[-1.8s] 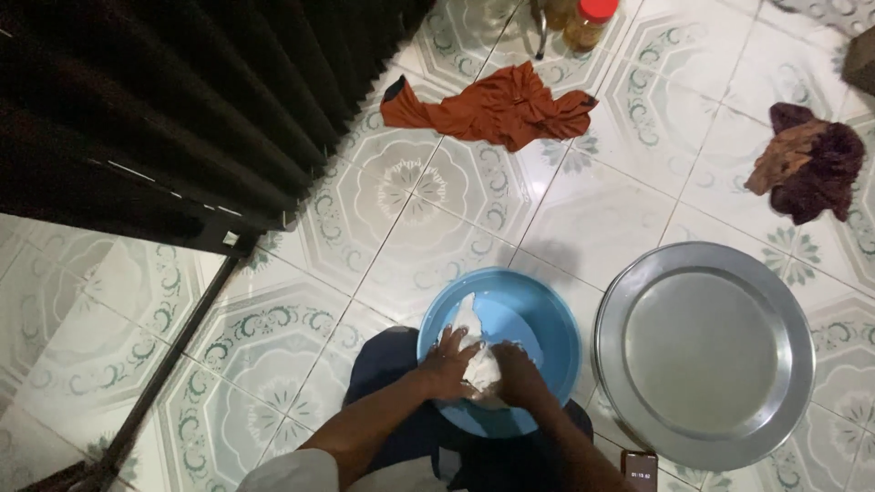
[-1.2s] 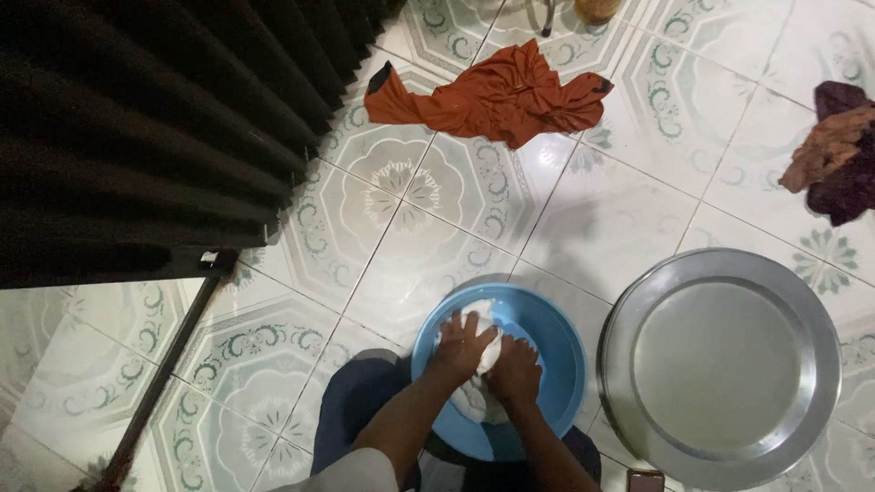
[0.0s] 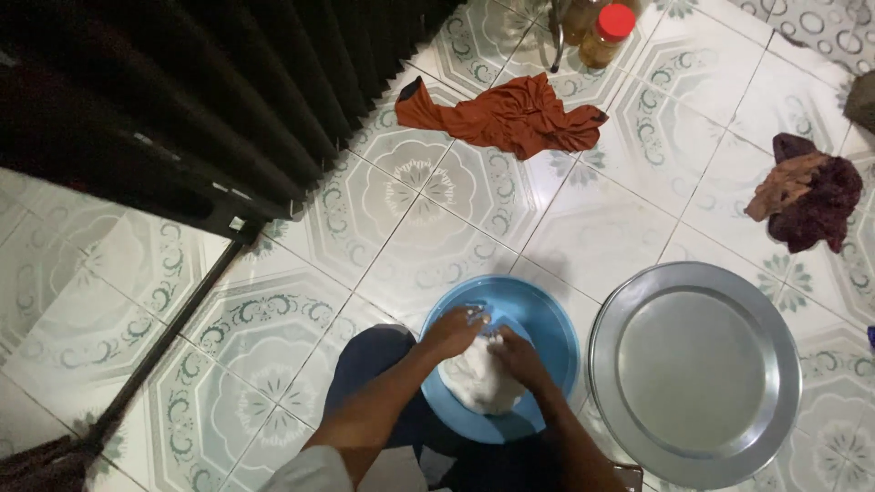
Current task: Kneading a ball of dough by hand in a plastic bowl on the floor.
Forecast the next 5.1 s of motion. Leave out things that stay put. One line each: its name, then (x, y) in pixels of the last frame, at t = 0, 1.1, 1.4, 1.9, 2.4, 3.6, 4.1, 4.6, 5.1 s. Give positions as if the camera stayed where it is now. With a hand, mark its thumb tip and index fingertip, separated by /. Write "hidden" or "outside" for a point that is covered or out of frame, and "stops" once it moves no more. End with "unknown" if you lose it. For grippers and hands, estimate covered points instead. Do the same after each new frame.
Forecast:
white dough ball: (480, 373) (481, 369) (488, 366) (495, 360) (492, 356) (465, 369) (483, 392) (474, 365) (476, 365)
left hand: (487, 319)/(480, 313) (466, 373)/(489, 348) (474, 366)/(489, 334) (490, 380)/(494, 331) (482, 348)/(509, 324) (481, 308)/(475, 301) (475, 417)/(481, 368) (460, 363)/(477, 341) (460, 361)/(479, 328)
right hand: (488, 343)/(492, 334) (480, 385)/(496, 349) (487, 371)/(501, 333) (508, 381)/(510, 337) (502, 368)/(523, 336) (471, 336)/(480, 328) (497, 410)/(497, 359) (473, 391)/(490, 348) (476, 370)/(494, 334)

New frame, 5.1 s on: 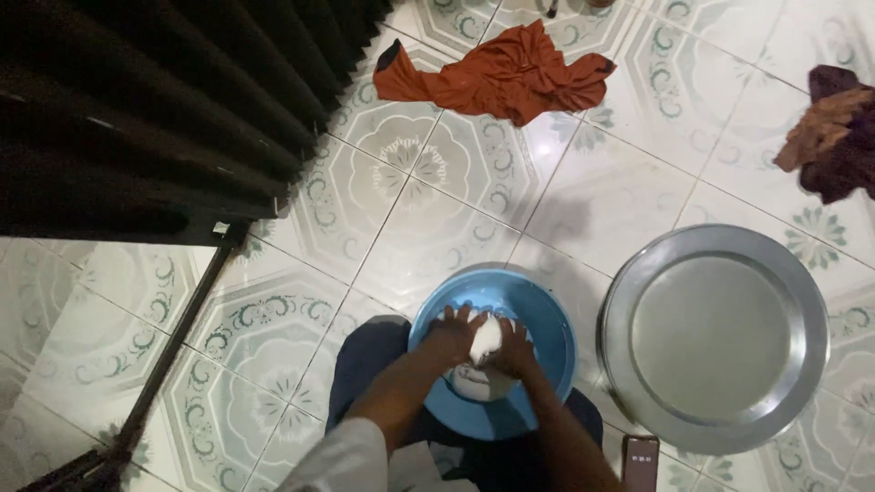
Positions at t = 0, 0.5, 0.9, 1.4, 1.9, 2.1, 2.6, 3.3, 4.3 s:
white dough ball: (483, 353) (487, 354) (484, 343) (490, 352) (473, 363) (475, 397) (478, 374) (489, 355) (483, 347)
left hand: (464, 352)/(483, 316) (486, 346)/(496, 313) (496, 321)/(513, 306) (482, 319)/(483, 308) (496, 302)/(492, 298) (482, 363)/(493, 347) (458, 389)/(484, 349) (479, 356)/(490, 320) (480, 333)/(511, 311)
right hand: (483, 357)/(501, 317) (496, 350)/(509, 318) (502, 338)/(531, 323) (509, 294)/(511, 296) (476, 359)/(489, 332) (487, 419)/(494, 377) (483, 394)/(495, 360) (491, 360)/(504, 326) (483, 350)/(519, 332)

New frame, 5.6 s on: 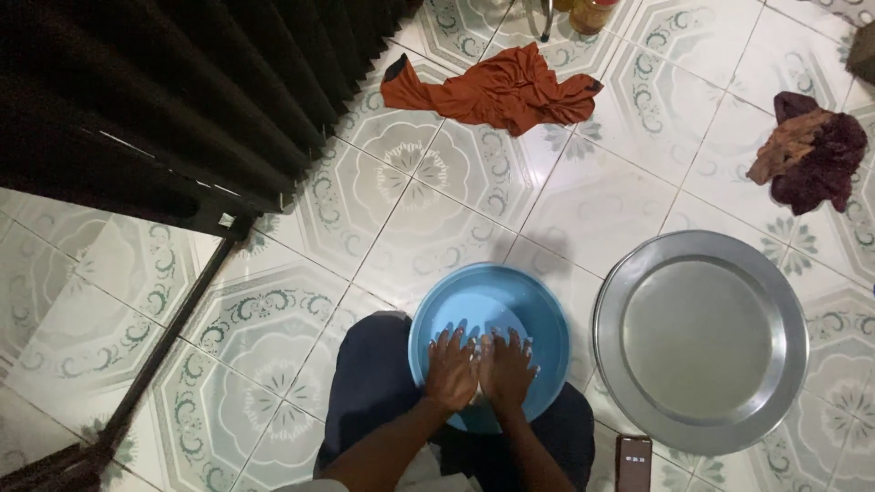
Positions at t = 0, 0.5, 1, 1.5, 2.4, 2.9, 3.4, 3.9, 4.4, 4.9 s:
white dough ball: (477, 366) (478, 349) (474, 343) (475, 352) (472, 384) (480, 360) (481, 360) (469, 375) (472, 372) (472, 354)
left hand: (476, 359)/(474, 339) (470, 338)/(471, 323) (504, 294)/(504, 288) (478, 297)/(471, 312) (473, 353)/(471, 344) (472, 342)/(472, 331) (481, 308)/(471, 314) (489, 322)/(469, 342) (474, 344)/(475, 339) (489, 305)/(484, 304)
right hand: (481, 346)/(493, 338) (482, 342)/(493, 327) (503, 322)/(505, 329) (484, 283)/(486, 298) (485, 364)/(493, 356) (483, 354)/(493, 342) (492, 309)/(502, 322) (484, 380)/(488, 380) (479, 360)/(488, 357) (490, 324)/(493, 335)

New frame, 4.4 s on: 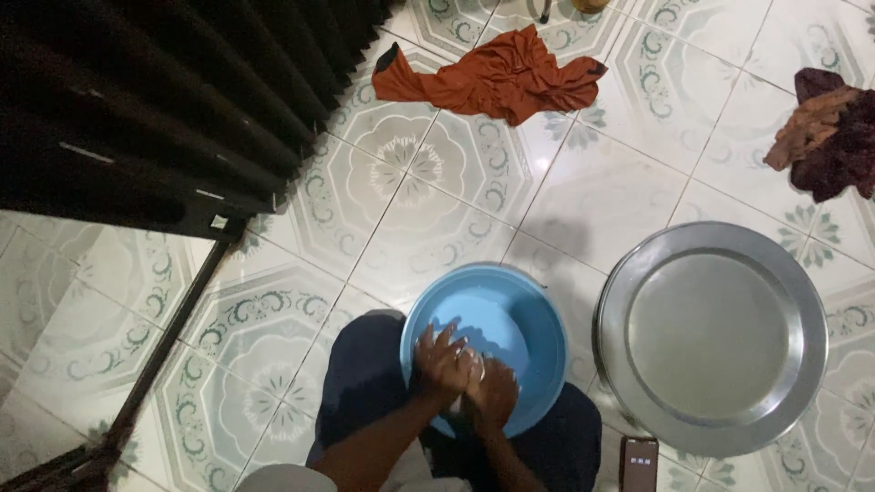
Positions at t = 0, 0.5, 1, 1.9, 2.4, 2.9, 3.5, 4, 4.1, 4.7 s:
white dough ball: (465, 377) (465, 358) (480, 347) (464, 397) (456, 376) (477, 352) (471, 364) (459, 383) (456, 392) (473, 367)
left hand: (465, 350)/(467, 344) (481, 308)/(477, 308) (483, 299)/(478, 291) (470, 377)/(465, 350) (453, 370)/(453, 356) (484, 310)/(486, 294) (482, 318)/(474, 314) (451, 340)/(454, 340) (455, 335)/(454, 332) (470, 356)/(470, 341)
right hand: (473, 363)/(484, 360) (486, 326)/(490, 336) (512, 299)/(511, 303) (471, 377)/(478, 370) (459, 403)/(473, 392) (489, 320)/(495, 321) (492, 308)/(496, 319) (461, 344)/(464, 339) (462, 362)/(467, 356) (481, 368)/(497, 355)

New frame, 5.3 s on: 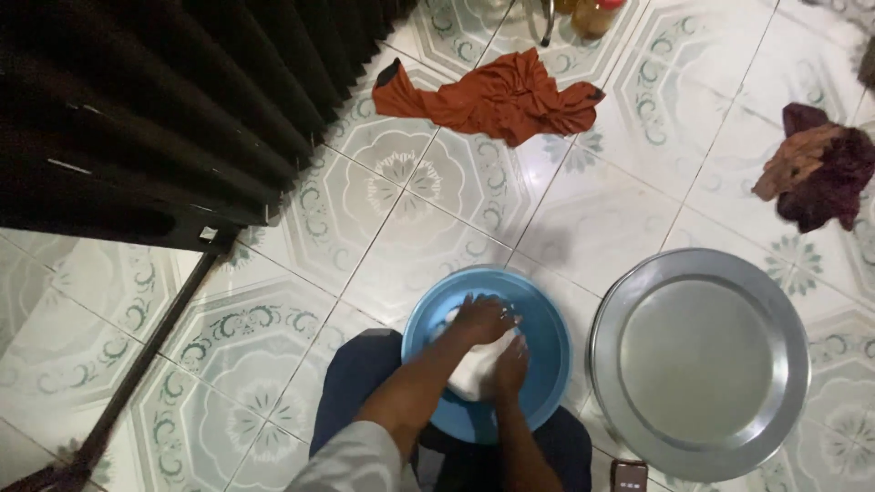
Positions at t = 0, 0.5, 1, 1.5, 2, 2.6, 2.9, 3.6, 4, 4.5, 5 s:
white dough ball: (477, 357) (470, 361) (473, 386) (476, 375) (477, 357) (473, 367) (465, 388) (479, 368) (483, 349) (480, 367) (460, 373)
left hand: (510, 315)/(503, 308) (471, 317)/(467, 320) (474, 360)/(475, 350) (486, 361)/(481, 351) (505, 312)/(495, 310) (475, 329)/(471, 327) (458, 333)/(460, 335) (475, 358)/(472, 338) (485, 306)/(479, 309) (482, 316)/(480, 315) (460, 345)/(459, 336)
right hand: (511, 333)/(513, 333) (486, 301)/(483, 305) (493, 362)/(494, 355) (490, 363)/(493, 353) (519, 324)/(514, 335) (472, 303)/(477, 307) (475, 384)/(488, 376) (484, 363)/(493, 349) (492, 306)/(496, 322) (485, 347)/(499, 344) (466, 364)/(480, 348)

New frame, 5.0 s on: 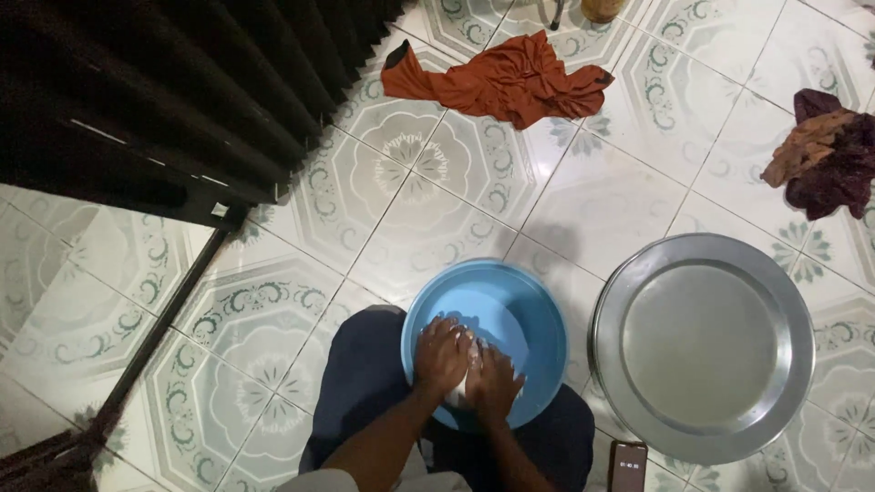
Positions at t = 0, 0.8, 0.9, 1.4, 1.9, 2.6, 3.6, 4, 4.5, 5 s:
white dough ball: (465, 368) (475, 363) (470, 378) (479, 392) (499, 352) (489, 363) (478, 353) (484, 340) (490, 352) (478, 353)
left hand: (466, 339)/(466, 331) (485, 314)/(466, 316) (489, 336)/(470, 331) (490, 355)/(489, 340) (507, 345)/(500, 323) (509, 308)/(495, 308) (469, 333)/(467, 307) (480, 309)/(475, 299) (512, 309)/(497, 309) (493, 327)/(473, 310)
right hand: (470, 360)/(484, 345) (488, 306)/(496, 317) (491, 319)/(493, 321) (512, 345)/(511, 333) (505, 349)/(513, 331) (509, 301)/(506, 309) (482, 341)/(496, 328) (488, 323)/(504, 313) (519, 309)/(514, 310) (512, 312)/(511, 314)

